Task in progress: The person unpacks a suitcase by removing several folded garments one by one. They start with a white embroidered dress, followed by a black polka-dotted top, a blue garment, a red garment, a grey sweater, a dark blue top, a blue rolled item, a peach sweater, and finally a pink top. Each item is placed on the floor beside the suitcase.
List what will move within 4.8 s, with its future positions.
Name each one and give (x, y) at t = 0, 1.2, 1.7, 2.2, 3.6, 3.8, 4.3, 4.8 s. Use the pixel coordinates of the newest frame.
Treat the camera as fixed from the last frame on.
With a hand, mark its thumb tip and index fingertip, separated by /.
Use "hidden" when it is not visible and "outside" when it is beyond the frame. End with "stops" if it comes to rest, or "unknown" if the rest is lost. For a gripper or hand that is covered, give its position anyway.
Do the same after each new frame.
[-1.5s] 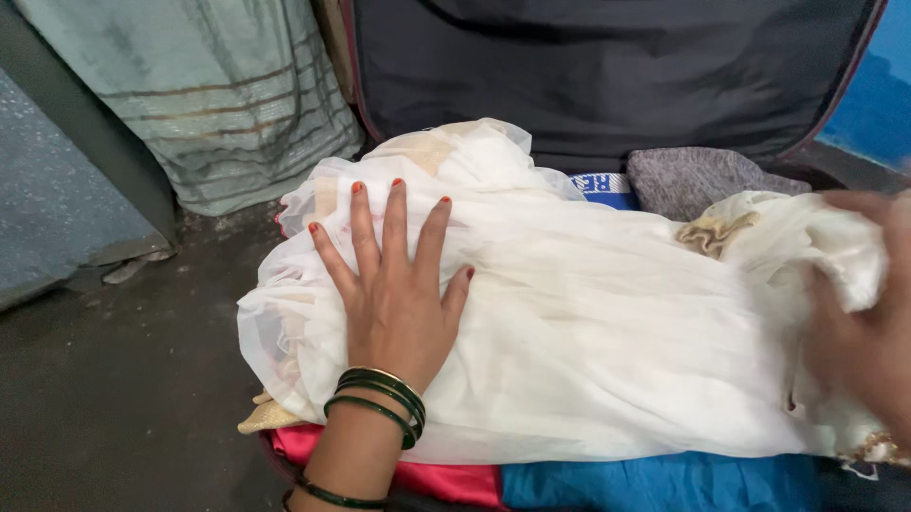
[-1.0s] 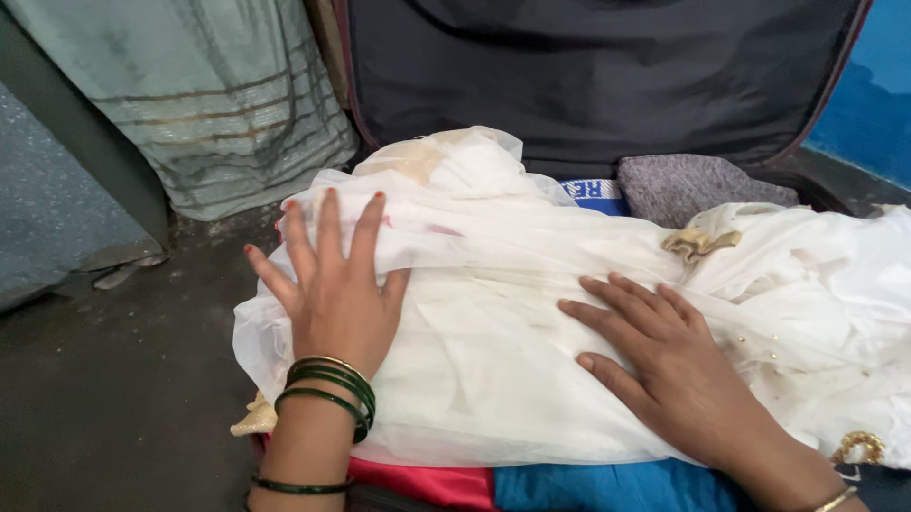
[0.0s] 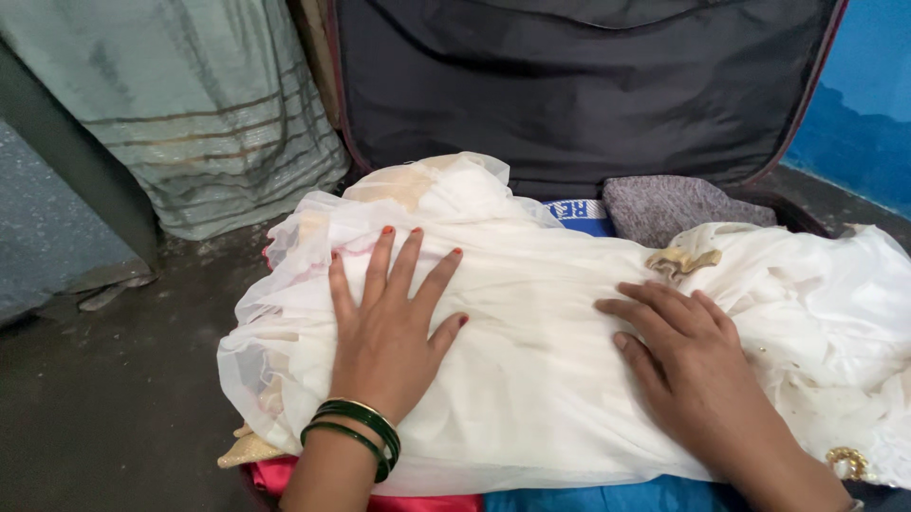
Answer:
white embroidered dress: (591, 353) (591, 351) (595, 355) (593, 352) (608, 368) (611, 369) (603, 366) (613, 365)
left hand: (463, 318)/(455, 253) (463, 317)/(459, 252) (564, 434)/(553, 337) (369, 292)/(328, 245) (470, 362)/(454, 306) (503, 293)/(505, 214) (501, 347)/(499, 264) (379, 265)/(371, 213)
right hand: (619, 343)/(605, 305) (630, 367)/(644, 314) (665, 406)/(629, 370) (673, 320)/(664, 296) (581, 374)/(559, 316) (579, 376)/(556, 334) (573, 370)/(559, 321) (580, 369)/(558, 320)

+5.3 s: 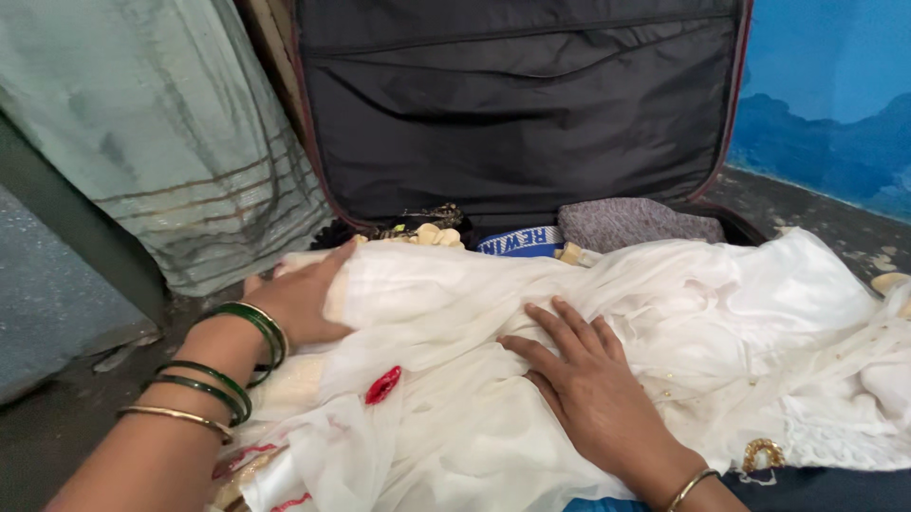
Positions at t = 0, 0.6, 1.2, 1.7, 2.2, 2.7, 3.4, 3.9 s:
white embroidered dress: (555, 373) (562, 369) (560, 365) (554, 366) (561, 367) (555, 371) (558, 351) (554, 356)
left hand: (347, 340)/(345, 251) (426, 332)/(435, 259) (301, 258)/(306, 232) (304, 303)/(288, 262) (380, 426)/(404, 356) (243, 219)/(249, 199) (266, 321)/(273, 289) (427, 393)/(409, 301)
right hand: (528, 378)/(505, 337) (532, 371)/(511, 332) (533, 371)/(516, 333) (535, 365)/(526, 321) (525, 374)/(529, 338) (544, 356)/(530, 327) (545, 358)/(544, 326) (539, 355)/(514, 322)

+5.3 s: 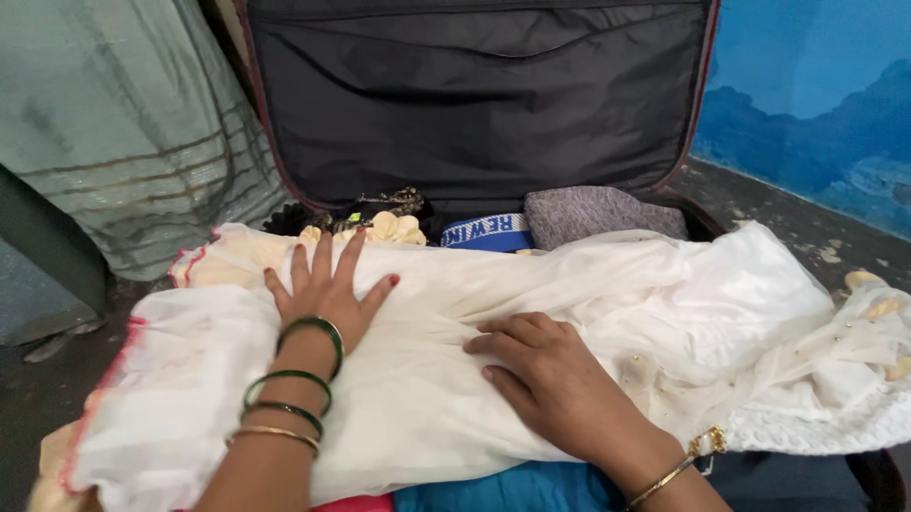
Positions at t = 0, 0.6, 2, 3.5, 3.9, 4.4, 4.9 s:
left hand: (397, 283)/(361, 229) (393, 288)/(355, 240) (388, 289)/(350, 245) (499, 304)/(489, 267) (524, 226)/(524, 224) (573, 246)/(566, 225) (684, 144)/(682, 145)
right hand: (490, 379)/(474, 350) (488, 383)/(470, 352) (503, 327)/(492, 307) (611, 281)/(602, 256) (660, 272)/(655, 236) (651, 288)/(646, 274) (663, 264)/(696, 231)

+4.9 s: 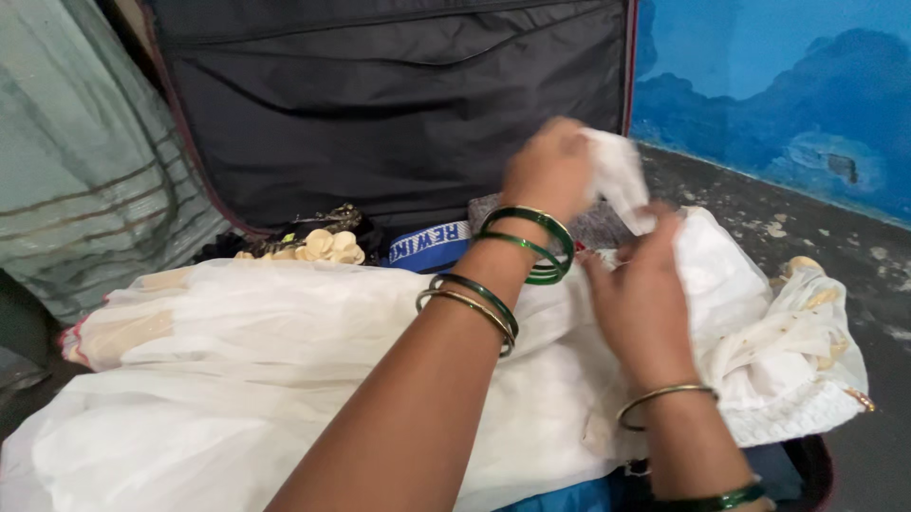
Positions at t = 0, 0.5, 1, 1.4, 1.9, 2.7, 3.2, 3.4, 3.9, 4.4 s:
white embroidered dress: (467, 381) (470, 379) (465, 385) (460, 383) (466, 391) (448, 390) (457, 403) (452, 407) (456, 403) (446, 404)
left hand: (594, 145)/(594, 146) (601, 332)/(578, 248) (597, 332)/(630, 308) (612, 278)/(639, 266) (458, 375)/(446, 311) (252, 327)/(247, 293) (165, 401)/(161, 358) (127, 444)/(118, 389) (121, 447)/(162, 405) (266, 393)/(241, 320)
right hand: (584, 265)/(613, 229) (713, 252)/(775, 165) (636, 249)/(655, 244) (649, 245)/(630, 211) (553, 362)/(546, 327) (439, 322)/(435, 300) (467, 349)/(465, 322) (480, 348)/(466, 339) (463, 356)/(428, 354) (433, 379)/(396, 367)

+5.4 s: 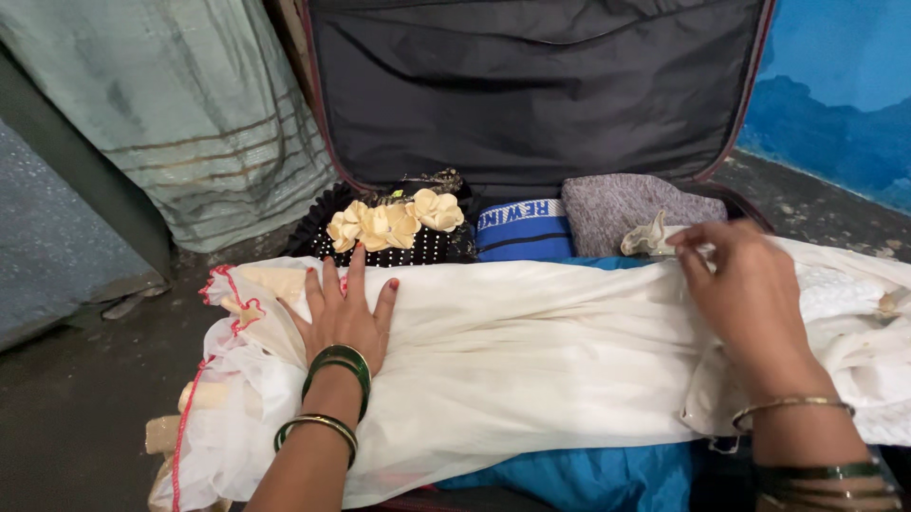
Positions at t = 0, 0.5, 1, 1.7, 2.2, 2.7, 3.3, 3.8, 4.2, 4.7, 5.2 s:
white embroidered dress: (555, 356) (559, 357) (555, 355) (555, 356) (556, 356) (553, 355) (551, 351) (549, 342) (551, 340) (558, 335) (558, 340)
left hand: (393, 285)/(357, 247) (389, 288)/(353, 249) (392, 285)/(356, 248) (392, 286)/(357, 249) (393, 285)/(356, 250) (391, 284)/(355, 250) (395, 294)/(358, 253) (165, 347)/(192, 314) (197, 272)/(185, 250) (195, 282)/(208, 285) (183, 344)/(159, 313)
right hand: (685, 255)/(681, 239) (687, 257)/(709, 229) (910, 195)/(884, 187) (692, 339)/(676, 297) (679, 315)/(677, 292) (636, 299)/(634, 262) (447, 399)/(447, 379) (443, 365)/(452, 350) (466, 357)/(438, 344) (425, 394)/(407, 342) (429, 400)/(391, 333)

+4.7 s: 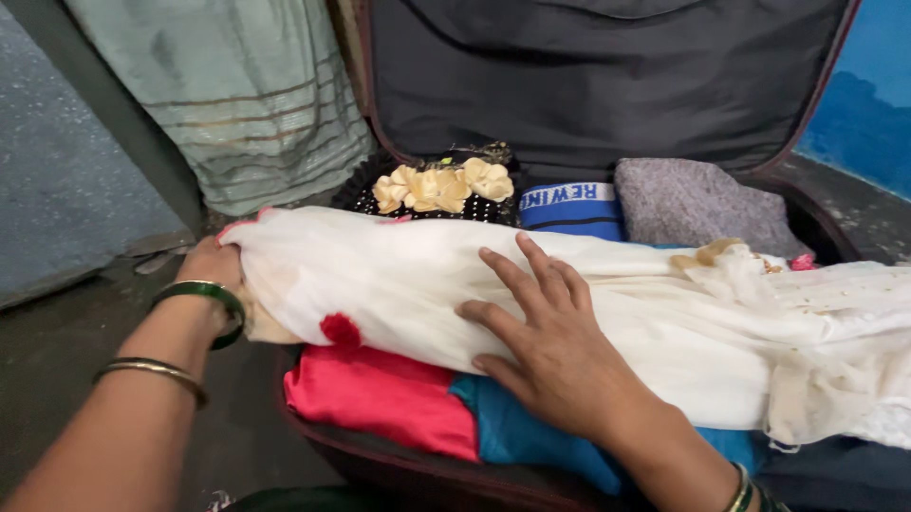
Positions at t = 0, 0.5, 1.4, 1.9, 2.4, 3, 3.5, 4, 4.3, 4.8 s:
left hand: (237, 237)/(248, 242) (225, 296)/(203, 263) (369, 384)/(375, 283) (131, 172)/(138, 164) (249, 285)/(239, 276) (431, 255)/(400, 203) (417, 248)/(382, 209) (414, 246)/(379, 209) (406, 223)/(377, 193) (425, 226)/(404, 190)
right hand: (476, 363)/(463, 308) (477, 370)/(443, 300) (471, 358)/(445, 299) (474, 359)/(450, 297) (472, 358)/(457, 298) (477, 361)/(461, 300) (500, 339)/(491, 294) (694, 275)/(696, 256) (705, 279)/(707, 254) (709, 280)/(712, 268)

